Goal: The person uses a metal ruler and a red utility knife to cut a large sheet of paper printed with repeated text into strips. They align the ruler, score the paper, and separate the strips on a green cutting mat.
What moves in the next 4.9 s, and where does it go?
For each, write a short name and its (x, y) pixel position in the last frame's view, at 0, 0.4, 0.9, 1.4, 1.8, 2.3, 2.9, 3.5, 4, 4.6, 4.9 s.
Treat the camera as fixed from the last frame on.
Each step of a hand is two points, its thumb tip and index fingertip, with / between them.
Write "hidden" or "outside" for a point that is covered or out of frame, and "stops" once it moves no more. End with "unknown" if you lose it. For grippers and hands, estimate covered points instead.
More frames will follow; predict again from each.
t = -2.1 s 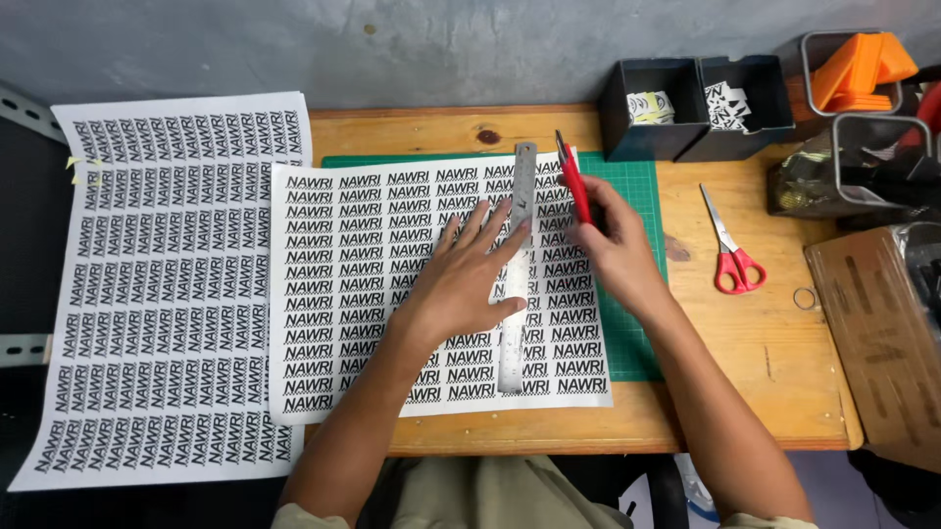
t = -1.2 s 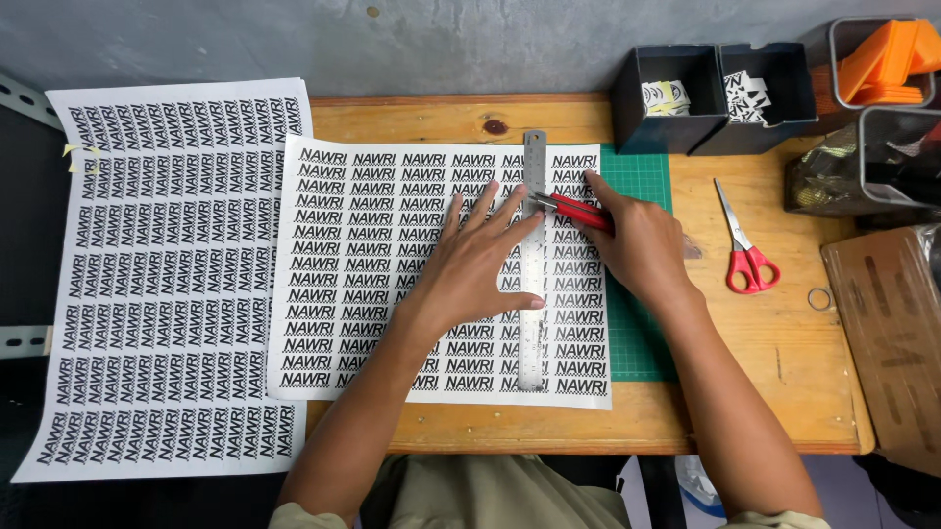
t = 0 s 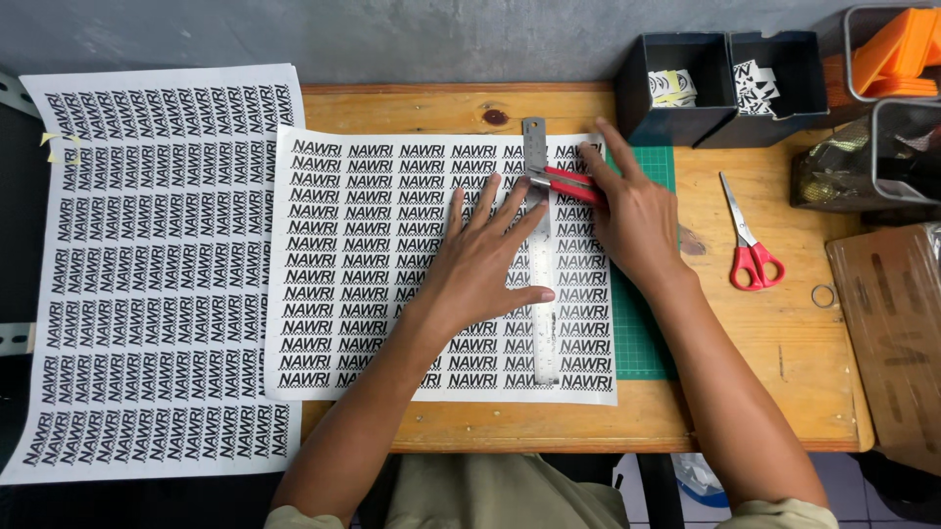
metal ruler: (541, 250) (541, 250) (543, 248) (540, 249) (544, 254) (546, 264) (544, 266) (540, 270) (543, 261) stops
red utility knife: (568, 185) (573, 184) (576, 179) (573, 184) (579, 184) (578, 183) (577, 182) (572, 188) (576, 182) (575, 176) (594, 162)
left hand: (556, 299)/(546, 204) (555, 298)/(547, 203) (557, 298)/(547, 203) (555, 299)/(546, 206) (559, 302)/(549, 212) (555, 319)/(551, 223) stops
right hand: (602, 207)/(580, 152) (603, 207)/(584, 153) (601, 204)/(583, 152) (604, 206)/(584, 155) (600, 206)/(585, 154) (601, 205)/(584, 153) (599, 203)/(584, 151) (602, 200)/(587, 150) (602, 200)/(588, 150) (601, 199)/(588, 148) (619, 169)/(614, 131)

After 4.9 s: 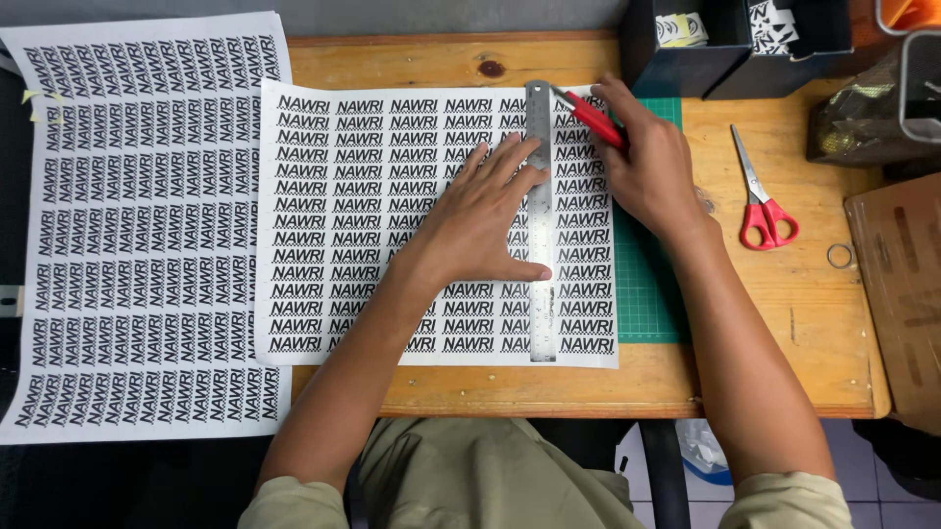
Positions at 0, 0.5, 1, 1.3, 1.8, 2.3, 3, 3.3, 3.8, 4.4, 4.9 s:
red utility knife: (591, 119) (557, 150) (561, 148) (551, 161) (553, 166) (561, 166) (555, 165) (553, 166) stops
left hand: (547, 285)/(547, 184) (548, 287)/(537, 168) (544, 266)/(526, 156) (541, 262)/(531, 148) (540, 260)/(533, 147) (545, 266)/(531, 151) (547, 267)/(533, 149) (552, 274)/(535, 145) (548, 274)/(535, 145) (551, 279)/(535, 147) (552, 282)/(536, 149)
right hand: (617, 125)/(611, 84) (555, 180)/(550, 145) (548, 193)/(546, 146) (543, 193)/(541, 146) (545, 193)/(541, 147) (546, 191)/(544, 144) (549, 193)/(545, 148) (550, 191)/(545, 145) (560, 187)/(549, 148) stops

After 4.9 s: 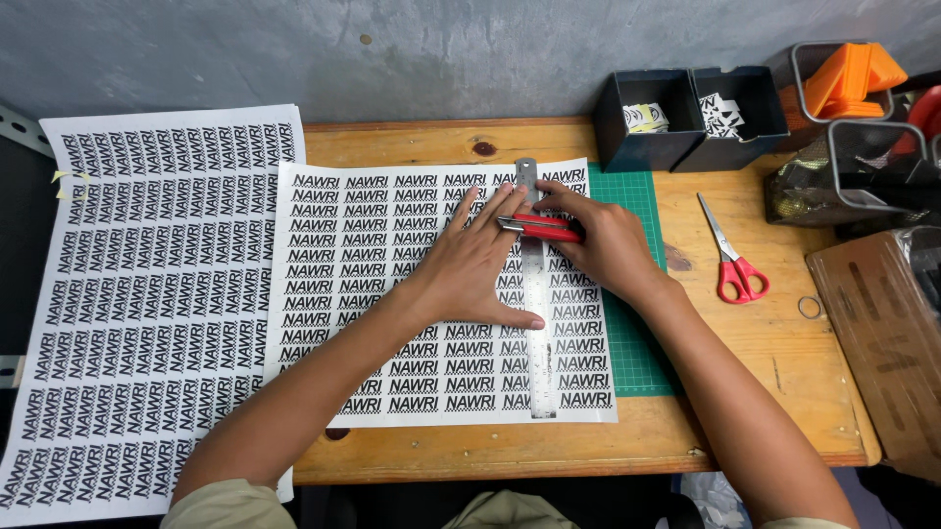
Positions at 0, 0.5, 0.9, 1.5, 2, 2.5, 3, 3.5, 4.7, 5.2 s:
red utility knife: (543, 228) (544, 231) (544, 226) (543, 224) (551, 210) (568, 196) (575, 186) (572, 186) (573, 188) (588, 188)
left hand: (550, 330)/(529, 207) (550, 331)/(530, 207) (551, 330)/(531, 208) (554, 329)/(530, 209) (552, 331)/(532, 210) (548, 309)/(530, 215) (551, 316)/(531, 211) (551, 316)/(532, 209) (552, 313)/(532, 210) (552, 322)/(533, 213)
right hand: (551, 241)/(539, 206) (550, 239)/(537, 206) (550, 240)/(538, 206) (549, 241)/(535, 207) (565, 209)/(560, 184) (562, 206)/(566, 178) (576, 191)/(577, 155) (574, 190)/(563, 158) (573, 195)/(569, 160) (583, 194)/(583, 157)

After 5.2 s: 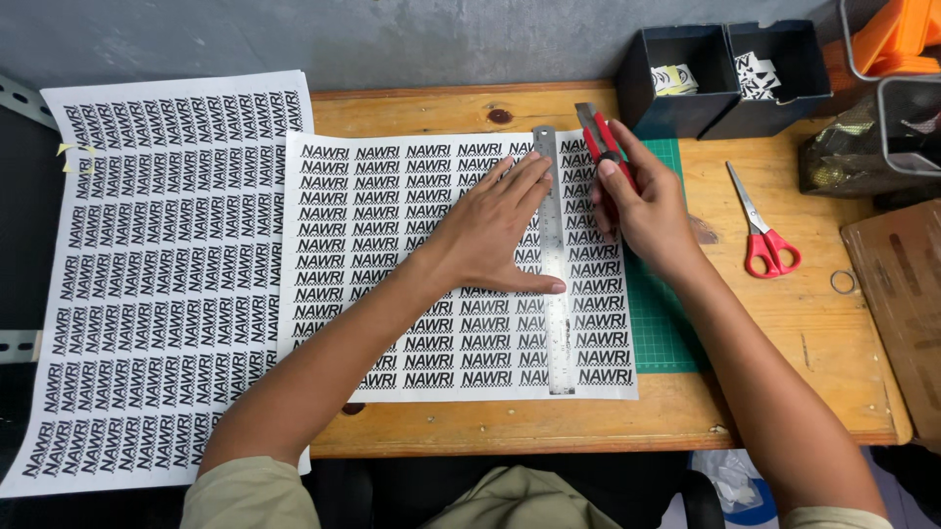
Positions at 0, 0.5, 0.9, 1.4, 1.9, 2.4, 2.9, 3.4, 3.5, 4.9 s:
red utility knife: (607, 157) (573, 162) (568, 166) (566, 171) (566, 174) (570, 201) (576, 222) (580, 242) (580, 242) (582, 286)
left hand: (569, 298)/(550, 184) (569, 297)/(549, 182) (565, 296)/(547, 185) (564, 296)/(546, 187) (564, 297)/(544, 189) (565, 302)/(548, 183) (566, 303)/(549, 183) (562, 295)/(553, 215) (566, 307)/(549, 221) (553, 319)/(548, 259)
right hand: (602, 164)/(603, 124) (570, 181)/(578, 134) (560, 178)/(558, 136) (562, 186)/(561, 140) (561, 183)/(562, 139) (567, 221)/(564, 173) (576, 248)/(573, 205) (575, 251)/(573, 210) (575, 250)/(574, 207) (572, 298)/(574, 251)

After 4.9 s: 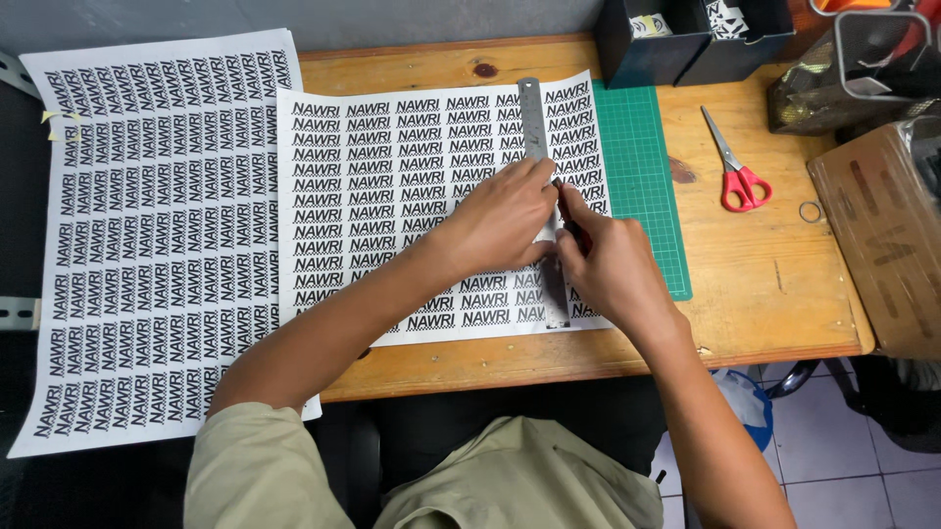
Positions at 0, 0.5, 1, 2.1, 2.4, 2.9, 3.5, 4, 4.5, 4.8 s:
red utility knife: (573, 225) (573, 228) (571, 240) (583, 287) (582, 310) (584, 329) (579, 353) (583, 360) (581, 383) (579, 383)
left hand: (547, 262)/(540, 205) (536, 250)/(534, 231) (546, 257)/(530, 225) (549, 286)/(543, 255) (549, 287)/(538, 261) (555, 300)/(540, 264) (556, 306)/(546, 258) (554, 310)/(545, 272) stops
right hand: (565, 236)/(565, 193) (566, 235)/(565, 192) (567, 270)/(565, 220) (571, 292)/(571, 244) (574, 323)/(573, 269) (576, 340)/(575, 284) (578, 374)/(575, 317) (578, 371)/(576, 317) (576, 393)/(573, 337) (576, 395)/(572, 337)

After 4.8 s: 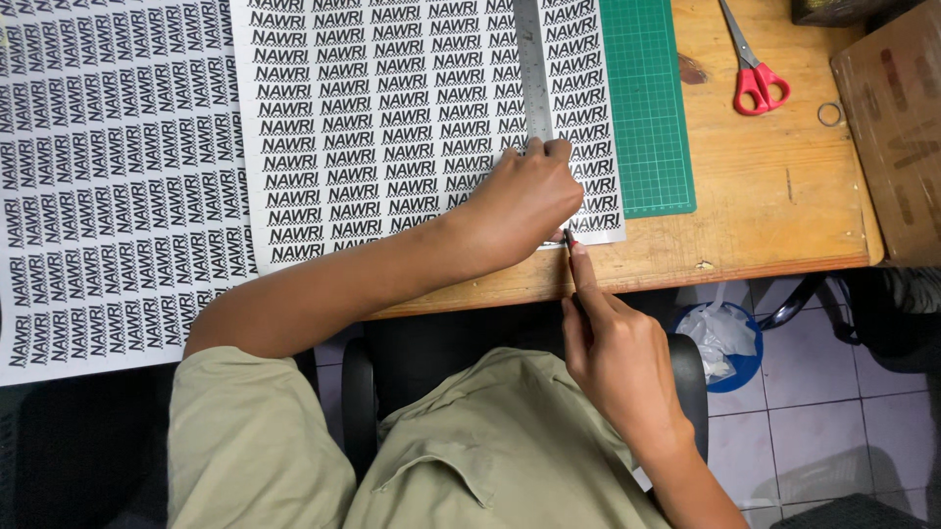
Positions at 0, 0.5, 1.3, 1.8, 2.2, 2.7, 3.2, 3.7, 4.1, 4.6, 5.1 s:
metal ruler: (538, 107) (538, 107) (538, 107) (538, 107) (538, 107) (538, 107) (538, 107) (538, 107) (530, 79) stops
red utility knife: (578, 295) (585, 305) outside (624, 16) (624, 11) (611, 28) (614, 38) (607, 42) (608, 49) (605, 81) (627, 135)
white paper sheet printed with NAWRI text: (426, 118) (426, 118) (426, 118) (426, 118) (432, 116) (431, 110) (432, 105) (431, 102) (428, 98) (431, 110) (429, 109)
left hand: (556, 229)/(547, 190) (557, 230)/(553, 191) (554, 107)/(550, 60) (551, 97)/(532, 5) (548, 101)/(529, 13) (546, 104)/(529, 16) (549, 109)/(531, 9) (551, 117)/(531, 10) (543, 102)/outside (559, 202)/(522, 54) (557, 205)/(521, 52)
right hand: (575, 308)/(572, 247) (580, 332)/(587, 264) outside (604, 40)/(614, 35) (603, 42)/(610, 41) (594, 64)/(622, 73) (595, 89)/(626, 96) (588, 91)/(616, 96) (586, 100)/(614, 103) (593, 139)/(614, 137) (604, 172)/(617, 154)

